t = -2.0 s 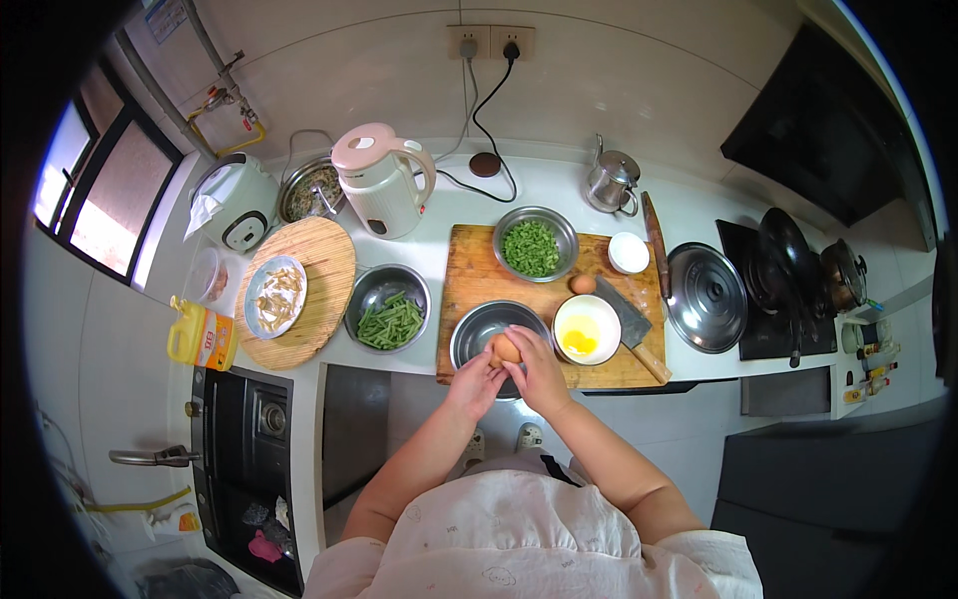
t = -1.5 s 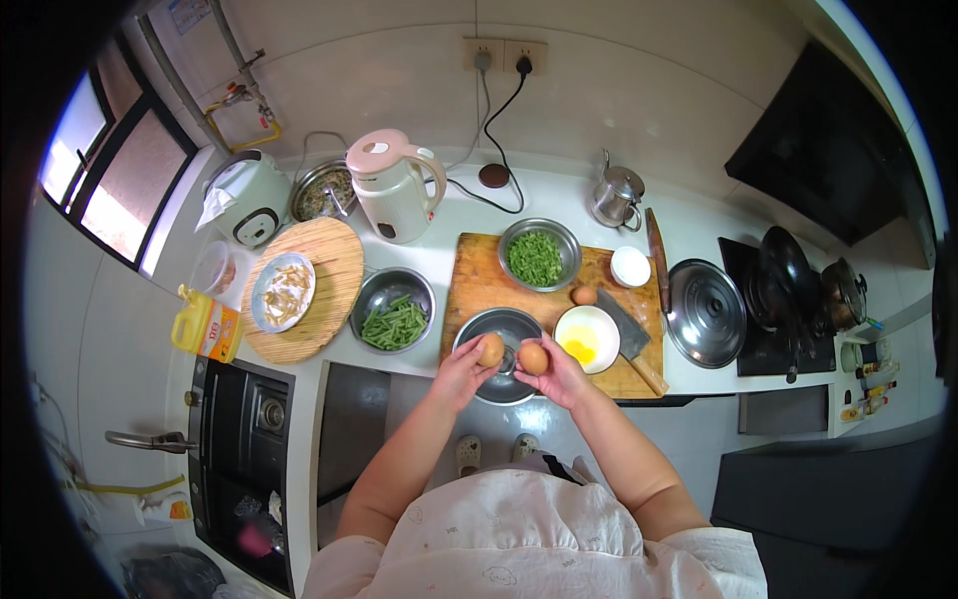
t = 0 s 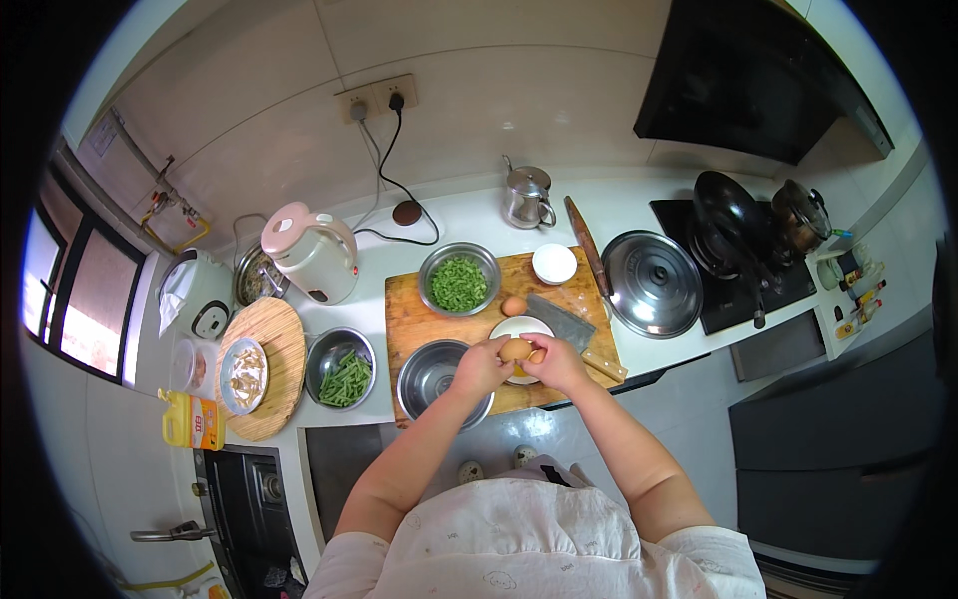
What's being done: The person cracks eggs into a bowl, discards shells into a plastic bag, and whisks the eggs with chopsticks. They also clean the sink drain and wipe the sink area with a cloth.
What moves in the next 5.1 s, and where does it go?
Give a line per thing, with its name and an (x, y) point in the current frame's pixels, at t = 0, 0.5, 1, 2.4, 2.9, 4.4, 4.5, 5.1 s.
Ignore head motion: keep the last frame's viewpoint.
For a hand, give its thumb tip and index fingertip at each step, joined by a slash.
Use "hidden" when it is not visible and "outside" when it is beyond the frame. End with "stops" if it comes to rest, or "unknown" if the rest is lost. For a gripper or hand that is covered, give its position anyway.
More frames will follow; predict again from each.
brown egg: (515, 350) (520, 346) (526, 342) (400, 382) (287, 564) hidden hidden hidden
brown egg: (537, 356) (540, 353) hidden (444, 386) (319, 506) (394, 452) (448, 416) (592, 327)
left hand: (513, 362)/(508, 336) (515, 358)/(510, 333) (508, 357)/(515, 333) (417, 396)/(383, 369) (296, 565)/(281, 567) (356, 471)/(340, 450) (395, 439)/(378, 415) (518, 304)/(516, 297)
right hand: (522, 364)/(524, 339) (526, 359)/(527, 335) (539, 354)/(532, 331) (424, 368)/(416, 354) (307, 498)/(301, 494) (392, 441)/(382, 436) (450, 405)/(438, 399) (605, 313)/(588, 312)

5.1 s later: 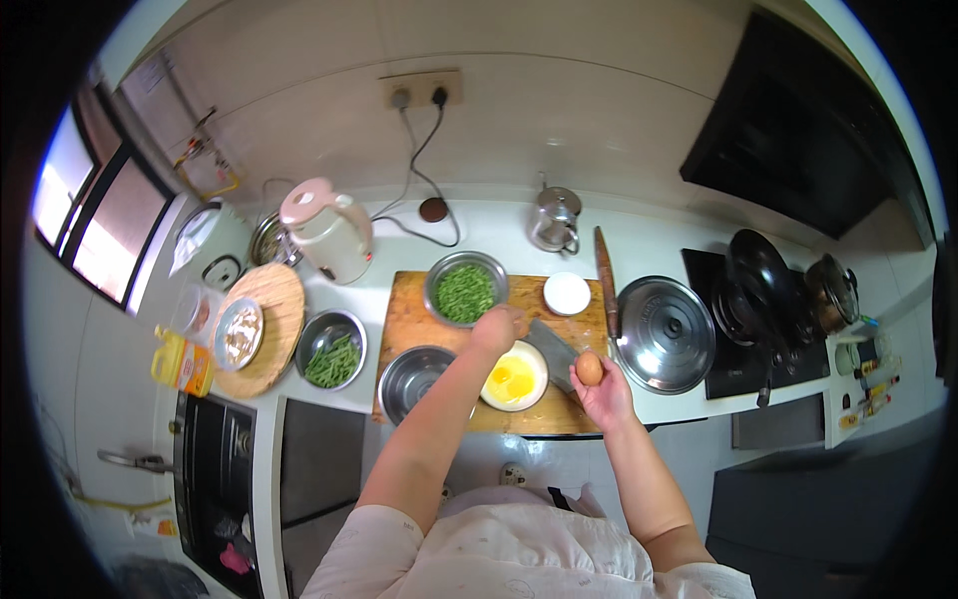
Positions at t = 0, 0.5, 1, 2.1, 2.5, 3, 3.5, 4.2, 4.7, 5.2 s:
brown egg: (588, 368) (618, 372) (547, 351) (452, 365) hidden hidden hidden hidden hidden (461, 375)
brown egg: hidden hidden (491, 346) (416, 389) (414, 388) (420, 387) (418, 384) (424, 385) (408, 374) (414, 372)
left hand: (520, 327)/(520, 319) (519, 330)/(519, 327) (475, 335)/(489, 332) (407, 383)/(416, 373) (412, 381)/(411, 368) (431, 396)/(419, 371) (426, 395)/(414, 370) (425, 397)/(421, 368) (409, 385)/(408, 355) (421, 382)/(411, 350)
right hand: (605, 357)/(589, 351) (635, 362)/(621, 356) (539, 357)/(545, 334) (452, 366)/(451, 349) (431, 397)/(429, 368) (436, 396)/(428, 369) (434, 394)/(427, 368) (440, 385)/(431, 365) (438, 373)/(417, 356) (436, 364)/(435, 349)

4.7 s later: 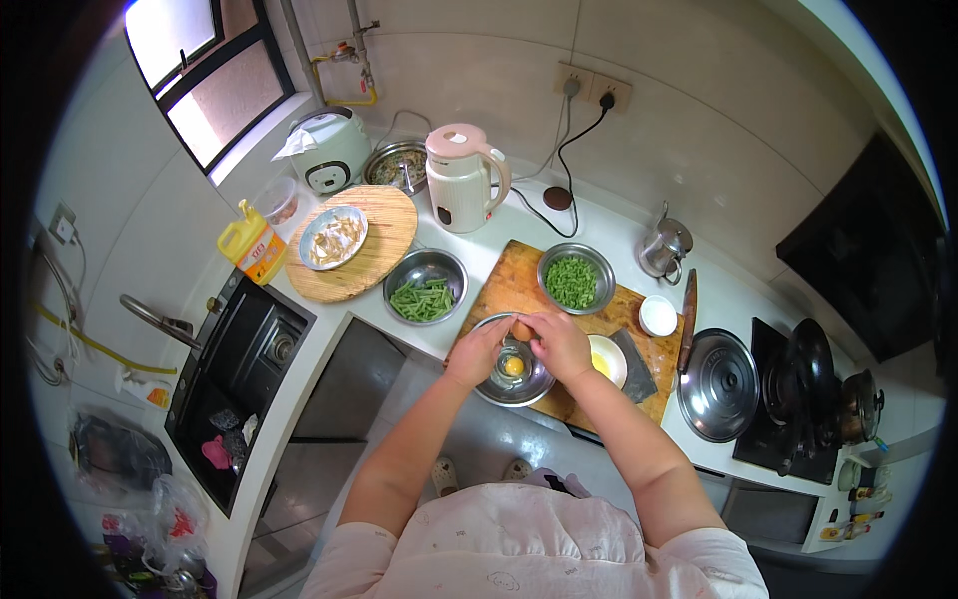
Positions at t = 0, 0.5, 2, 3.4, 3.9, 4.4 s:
brown egg: hidden (551, 352) (257, 458) (401, 404) (617, 430) (612, 413)
brown egg: (518, 331) (525, 331) (154, 525) (170, 505) hidden hidden
left hand: (499, 344)/(512, 316) (514, 345)/(519, 312) (174, 515)/(174, 513) (300, 401)/(292, 372) (500, 390)/(511, 360) (531, 393)/(547, 366)
right hand: (535, 342)/(524, 319) (535, 334)/(535, 321) (244, 429)/(243, 447) (410, 394)/(396, 394) (610, 429)/(622, 418) (603, 422)/(621, 405)

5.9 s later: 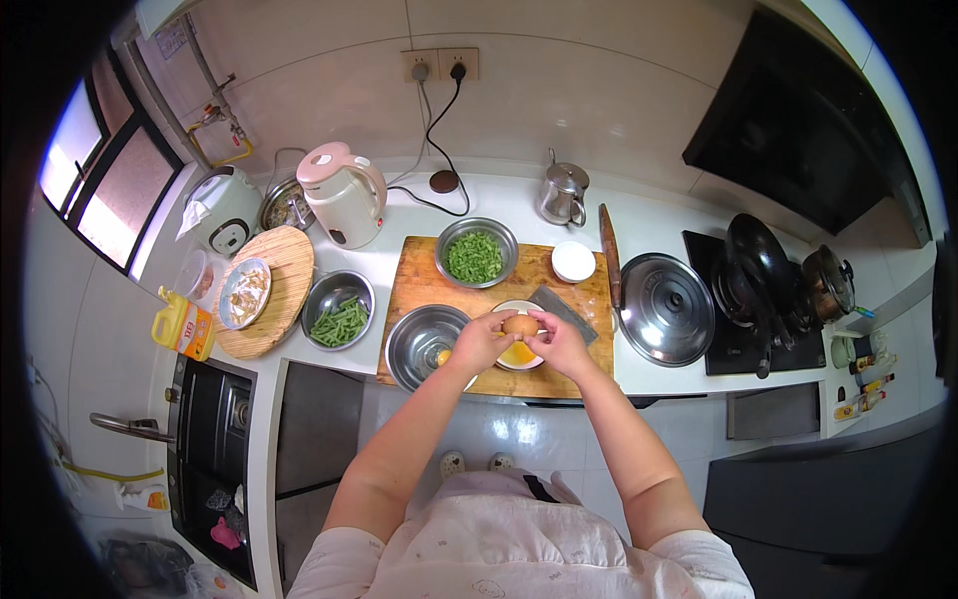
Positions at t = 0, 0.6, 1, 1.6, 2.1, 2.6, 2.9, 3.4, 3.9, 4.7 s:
brown egg: (519, 326) (520, 326) (519, 328) (518, 330) (521, 324) (523, 311) (508, 319) (369, 350) (199, 537) outside
left hand: (516, 338)/(514, 314) (514, 338)/(514, 314) (513, 340)/(513, 318) (510, 340)/(512, 320) (506, 335)/(516, 312) (515, 326)/(514, 300) (512, 340)/(503, 307) (369, 371)/(351, 346) (207, 542)/(193, 537) outside
right hand: (525, 339)/(527, 314) (526, 338)/(527, 314) (526, 341)/(526, 317) (529, 344)/(525, 318) (543, 334)/(529, 310) (536, 322)/(532, 298) (513, 328)/(516, 308) (376, 363)/(381, 329) (220, 482)/(219, 468) (236, 557)/(236, 545)

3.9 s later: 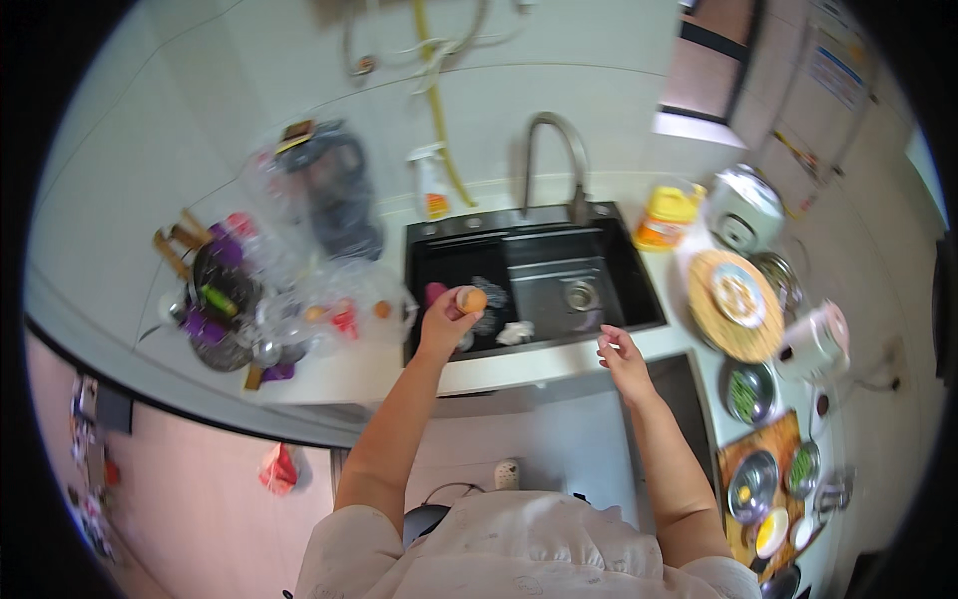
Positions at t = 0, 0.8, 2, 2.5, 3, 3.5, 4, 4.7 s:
brown egg: (472, 299) (331, 310) hidden hidden hidden hidden (346, 344) (346, 344)
clear plastic bag with red print: (353, 310) (349, 310) (362, 289) (359, 290) (361, 294) (367, 308) stops
left hand: (477, 316)/(465, 290) (335, 316)/(320, 307) (371, 322)/(371, 304) (357, 328)/(355, 311) (347, 295)/(354, 291) (365, 299)/(377, 295) (493, 337)/(496, 328) (512, 347)/(503, 345)
right hand: (599, 342)/(600, 329) (432, 330)/(438, 322) (397, 258)/(386, 252) (410, 259)/(403, 242) (423, 278)/(424, 237) (512, 303)/(523, 272) (575, 354)/(585, 333) (621, 349)/(617, 339)

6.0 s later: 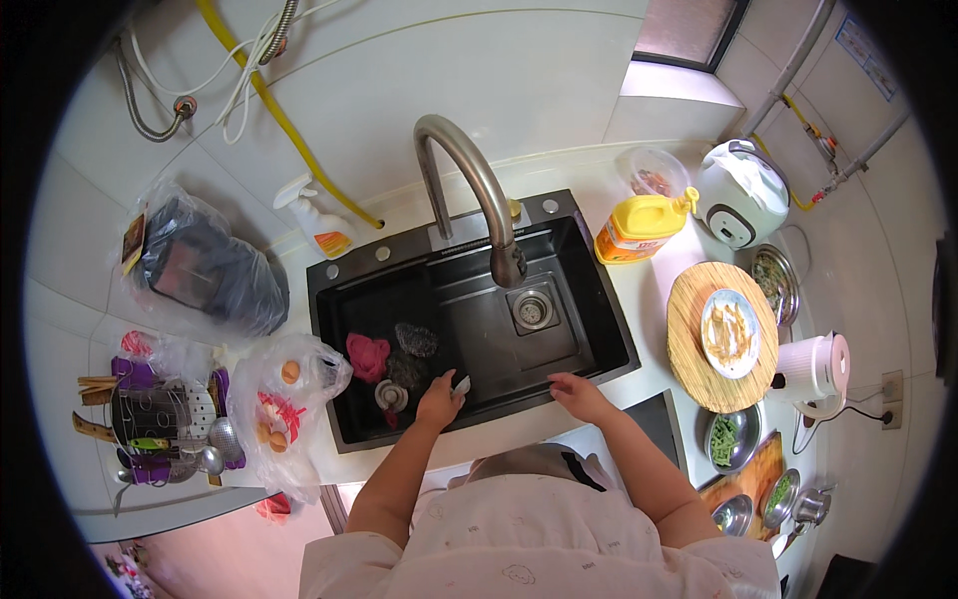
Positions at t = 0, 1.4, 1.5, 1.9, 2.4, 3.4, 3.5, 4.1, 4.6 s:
metal sink drain strainer: (531, 310) (534, 309) (536, 309) (536, 309) (495, 324) (281, 500) (274, 505) (268, 513) (263, 512)
left hand: (457, 394)/(456, 376) (445, 412)/(441, 389) (450, 410)/(447, 391) (466, 404)/(462, 387) (481, 392)/(455, 355) (322, 484)/(267, 467) (312, 490)/(258, 475) (305, 502)/(251, 486) (304, 503)/(250, 487)
right hand: (554, 393)/(550, 378) (537, 331)/(536, 312) (538, 331)/(538, 310) (541, 326)/(539, 311) (506, 330)/(504, 326) (286, 487)/(277, 485) (282, 493)/(271, 495) (272, 505)/(268, 503) (269, 500)/(263, 497)

